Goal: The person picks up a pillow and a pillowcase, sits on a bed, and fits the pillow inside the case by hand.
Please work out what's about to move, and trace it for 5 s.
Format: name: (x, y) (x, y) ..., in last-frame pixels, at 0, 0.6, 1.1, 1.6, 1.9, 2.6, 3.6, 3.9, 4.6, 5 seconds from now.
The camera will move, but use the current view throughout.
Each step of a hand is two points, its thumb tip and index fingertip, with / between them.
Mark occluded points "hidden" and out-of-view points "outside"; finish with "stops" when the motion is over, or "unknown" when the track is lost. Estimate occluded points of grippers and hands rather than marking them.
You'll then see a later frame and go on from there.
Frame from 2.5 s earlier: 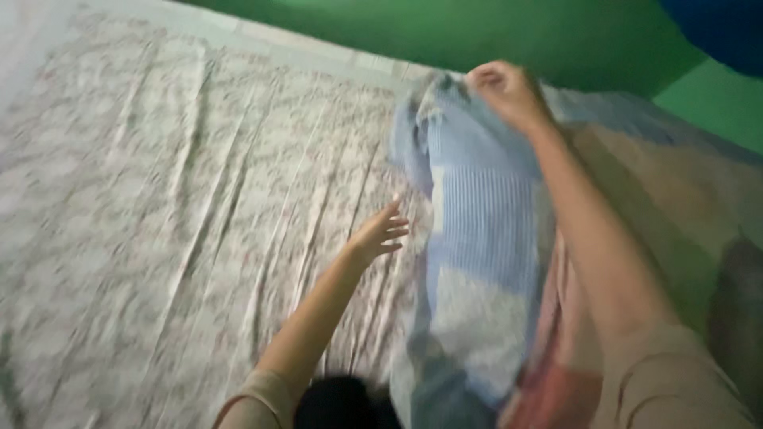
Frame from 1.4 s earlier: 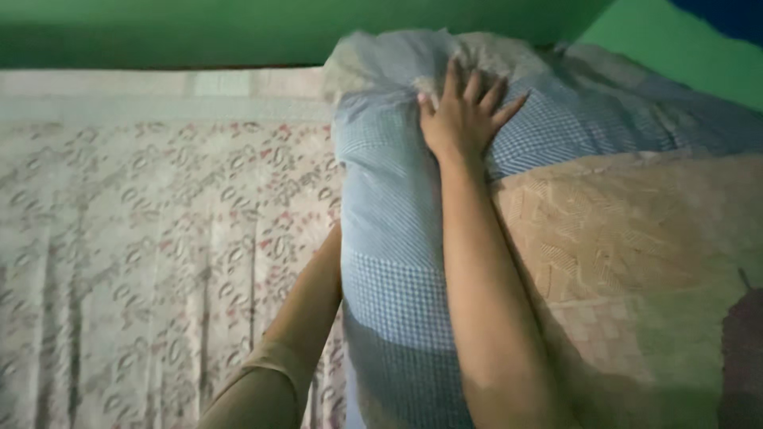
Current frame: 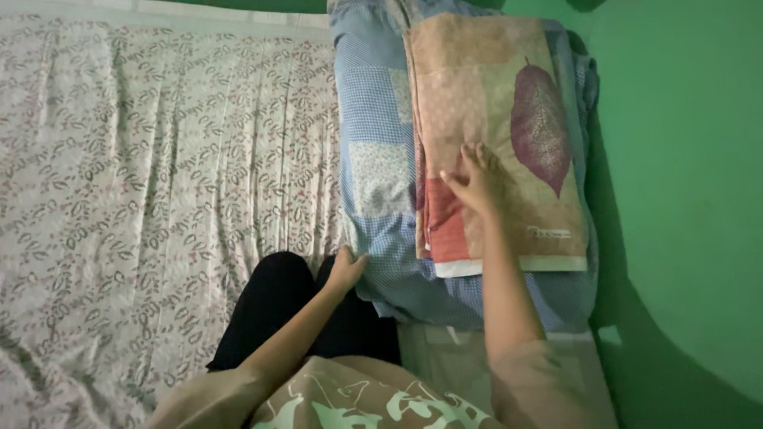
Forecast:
left hand: (368, 258)/(353, 257) (355, 269)/(346, 257) (390, 269)/(386, 232) (185, 334)/(133, 321) (121, 372)/(52, 375) outside outside outside outside outside
right hand: (444, 175)/(469, 144) (512, 228)/(551, 211) (365, 283)/(371, 257) (309, 274)/(303, 242) (173, 325)/(156, 289) outside outside outside outside outside

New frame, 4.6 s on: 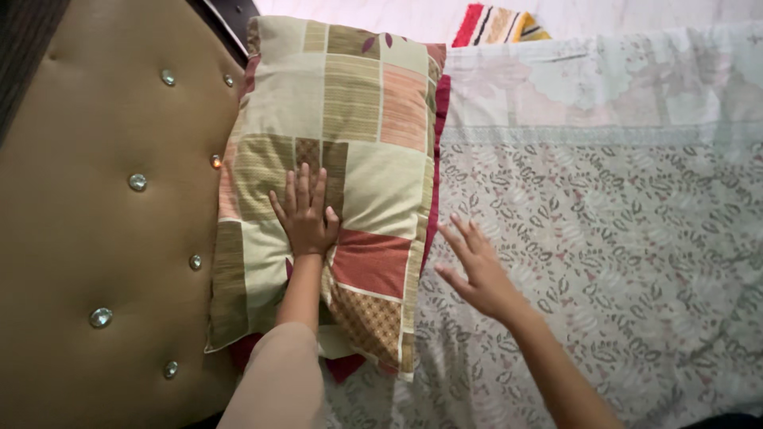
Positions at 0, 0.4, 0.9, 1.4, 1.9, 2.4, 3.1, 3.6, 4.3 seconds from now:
left hand: (329, 206)/(321, 170) (320, 202)/(309, 164) (322, 211)/(301, 180) (425, 228)/(398, 204) (528, 232)/(512, 187) (547, 232)/(534, 185) (580, 82)/(564, 37) outside outside
right hand: (438, 269)/(441, 227) (459, 302)/(456, 250) (580, 228)/(580, 175) (649, 249)/(647, 191) (641, 264)/(655, 205) (653, 243)/(674, 188) (618, 106)/(627, 51) outside outside

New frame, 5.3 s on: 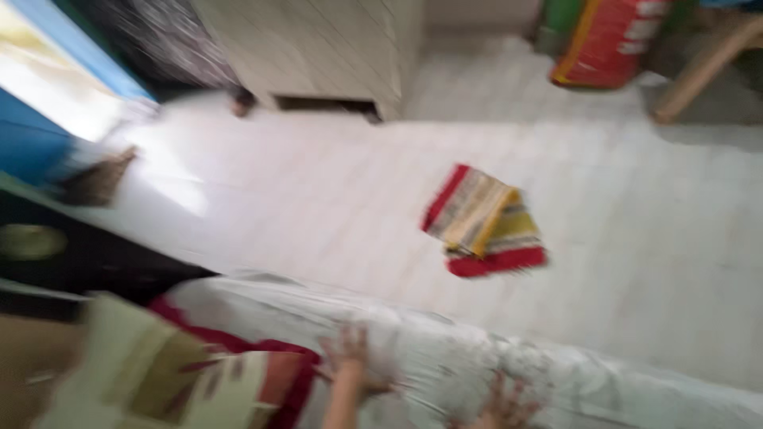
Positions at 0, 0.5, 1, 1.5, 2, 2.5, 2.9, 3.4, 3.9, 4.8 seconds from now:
left hand: (398, 387)/(366, 327) (397, 391)/(356, 329) (398, 394)/(359, 332) (398, 394)/(360, 333) (356, 333)/(352, 323) (328, 312)/(327, 307) (330, 314)/(327, 310) (333, 317)/(329, 316) (334, 314)/(329, 311) (338, 319)/(333, 317)
right hand: (443, 408)/(498, 365) outside/(514, 381) (431, 351)/(442, 330) (430, 348)/(434, 330) (433, 348)/(436, 330) (432, 349)/(437, 332) (432, 349)/(437, 332) (429, 347)/(434, 332) (429, 344)/(436, 330) (358, 317)/(359, 316)

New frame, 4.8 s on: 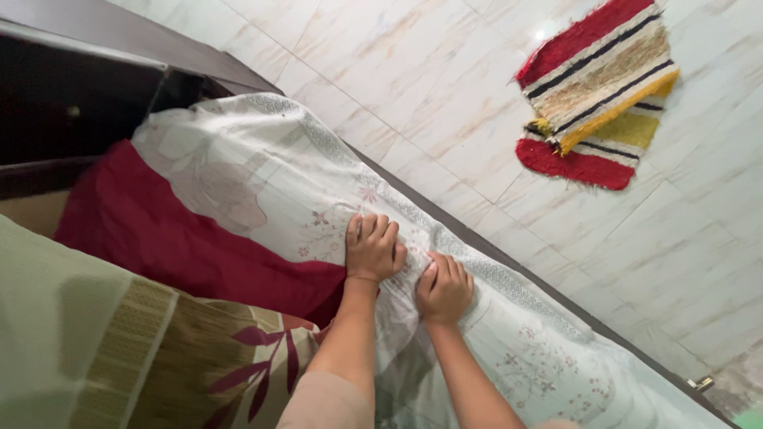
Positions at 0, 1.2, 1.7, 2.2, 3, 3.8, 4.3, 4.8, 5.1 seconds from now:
left hand: (399, 242)/(391, 231) (402, 242)/(393, 234) (402, 244)/(394, 233) (405, 246)/(397, 231) (404, 246)/(395, 235) (410, 243)/(400, 239) (410, 244)/(398, 238) (413, 243)/(401, 235) (416, 241)/(403, 230)

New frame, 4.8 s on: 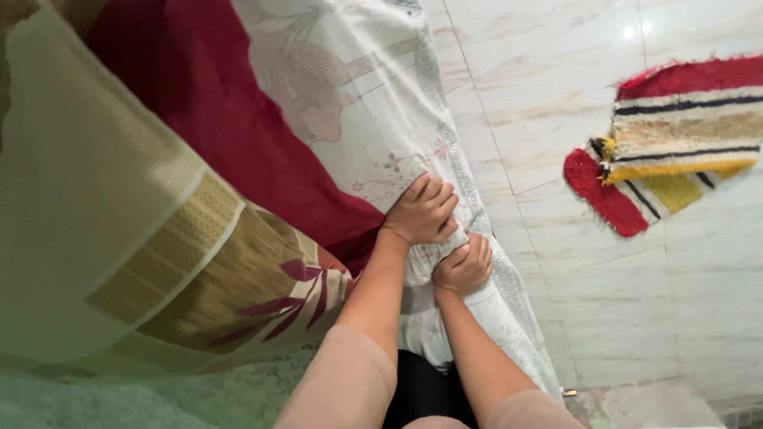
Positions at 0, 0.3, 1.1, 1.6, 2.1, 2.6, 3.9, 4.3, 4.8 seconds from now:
left hand: (453, 215)/(445, 201) (457, 215)/(449, 198) (407, 206)/(365, 182) (410, 204)/(375, 176) (409, 204)/(376, 177) (424, 199)/(384, 177) unknown
right hand: (463, 242)/(463, 240) (466, 241)/(466, 238) (434, 254)/(448, 222) (434, 248)/(450, 219) (435, 249)/(452, 220) (440, 240)/(461, 209) unknown

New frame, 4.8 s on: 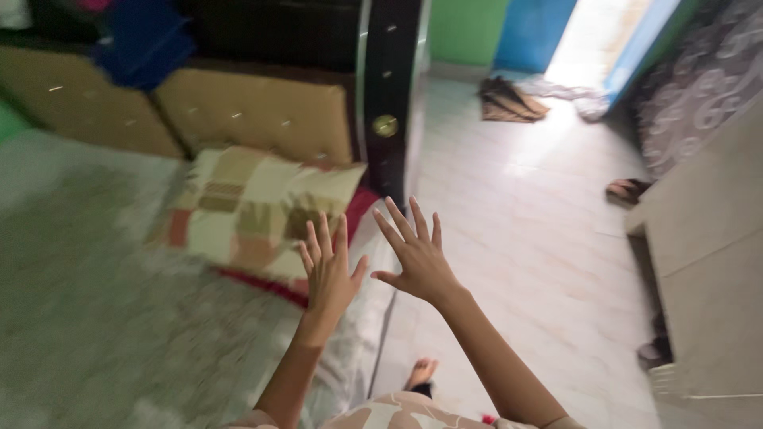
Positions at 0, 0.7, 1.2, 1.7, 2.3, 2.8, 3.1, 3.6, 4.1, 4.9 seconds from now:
left hand: (367, 258)/(341, 216) (496, 146)/(486, 97) (516, 108)/(496, 64) (476, 41)/(459, 14) (457, 6)/outside outside outside outside outside outside
right hand: (375, 278)/(380, 212) (488, 129)/(496, 99) (504, 92)/(505, 60) (487, 36)/(484, 12) outside outside outside outside outside outside

